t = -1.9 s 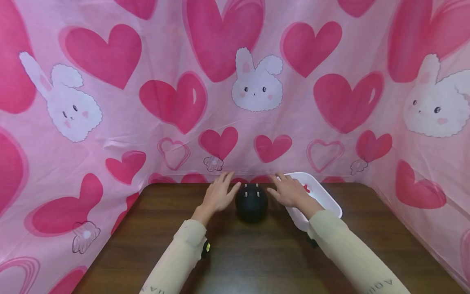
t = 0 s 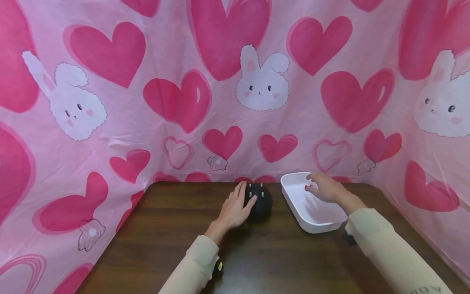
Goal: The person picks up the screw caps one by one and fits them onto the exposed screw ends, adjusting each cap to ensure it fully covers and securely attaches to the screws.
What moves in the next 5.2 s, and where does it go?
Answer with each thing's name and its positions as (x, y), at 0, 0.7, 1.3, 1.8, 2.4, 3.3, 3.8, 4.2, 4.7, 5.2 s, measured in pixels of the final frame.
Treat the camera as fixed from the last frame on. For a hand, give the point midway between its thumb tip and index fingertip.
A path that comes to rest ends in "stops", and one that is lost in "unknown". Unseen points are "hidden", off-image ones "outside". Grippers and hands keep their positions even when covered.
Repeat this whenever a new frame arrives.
small red screw cap: hidden (306, 189) (306, 189) (306, 189) hidden hidden hidden (295, 193) (291, 188) (290, 187)

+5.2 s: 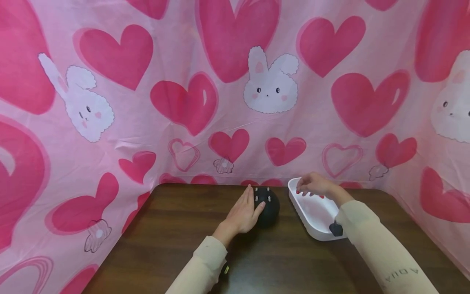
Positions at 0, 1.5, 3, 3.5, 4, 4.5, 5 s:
small red screw cap: (298, 192) (288, 184) (262, 186) (258, 186) stops
right hand: (299, 191) (287, 187) (264, 184) (258, 185) (257, 186) stops

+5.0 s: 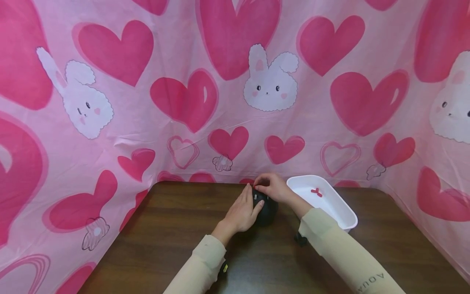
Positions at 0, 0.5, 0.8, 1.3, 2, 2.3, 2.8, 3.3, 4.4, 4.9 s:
right hand: (255, 187) (257, 186) (259, 186) (268, 187) (286, 186) (292, 185) (300, 186) (304, 186) (308, 188) (309, 189)

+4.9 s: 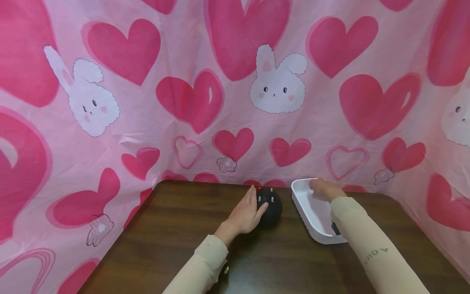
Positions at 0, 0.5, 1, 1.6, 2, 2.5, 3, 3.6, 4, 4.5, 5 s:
small red screw cap: hidden hidden hidden hidden hidden (307, 199) (301, 191) (297, 188) (294, 185) (291, 183) (288, 183)

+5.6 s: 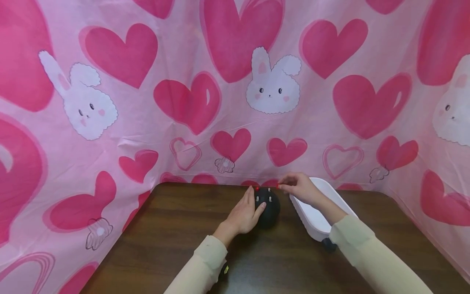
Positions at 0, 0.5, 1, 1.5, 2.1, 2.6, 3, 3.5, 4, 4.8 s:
small red screw cap: (280, 186) (272, 187) (265, 189) (263, 191) (261, 194) (258, 195) stops
right hand: (279, 186) (273, 187) (267, 189) (263, 192) (260, 194) (258, 195) (258, 196) (257, 198) (257, 199) (264, 197)

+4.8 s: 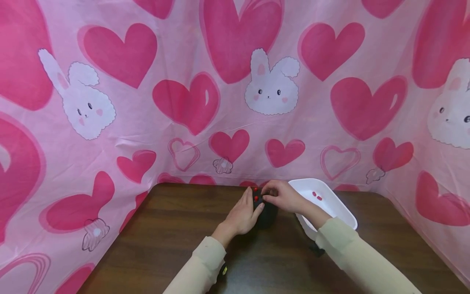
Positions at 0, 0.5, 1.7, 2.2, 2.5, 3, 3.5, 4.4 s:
right hand: (262, 198) (270, 198) (284, 192) (290, 189) (294, 188) (300, 188) (305, 189) (310, 194)

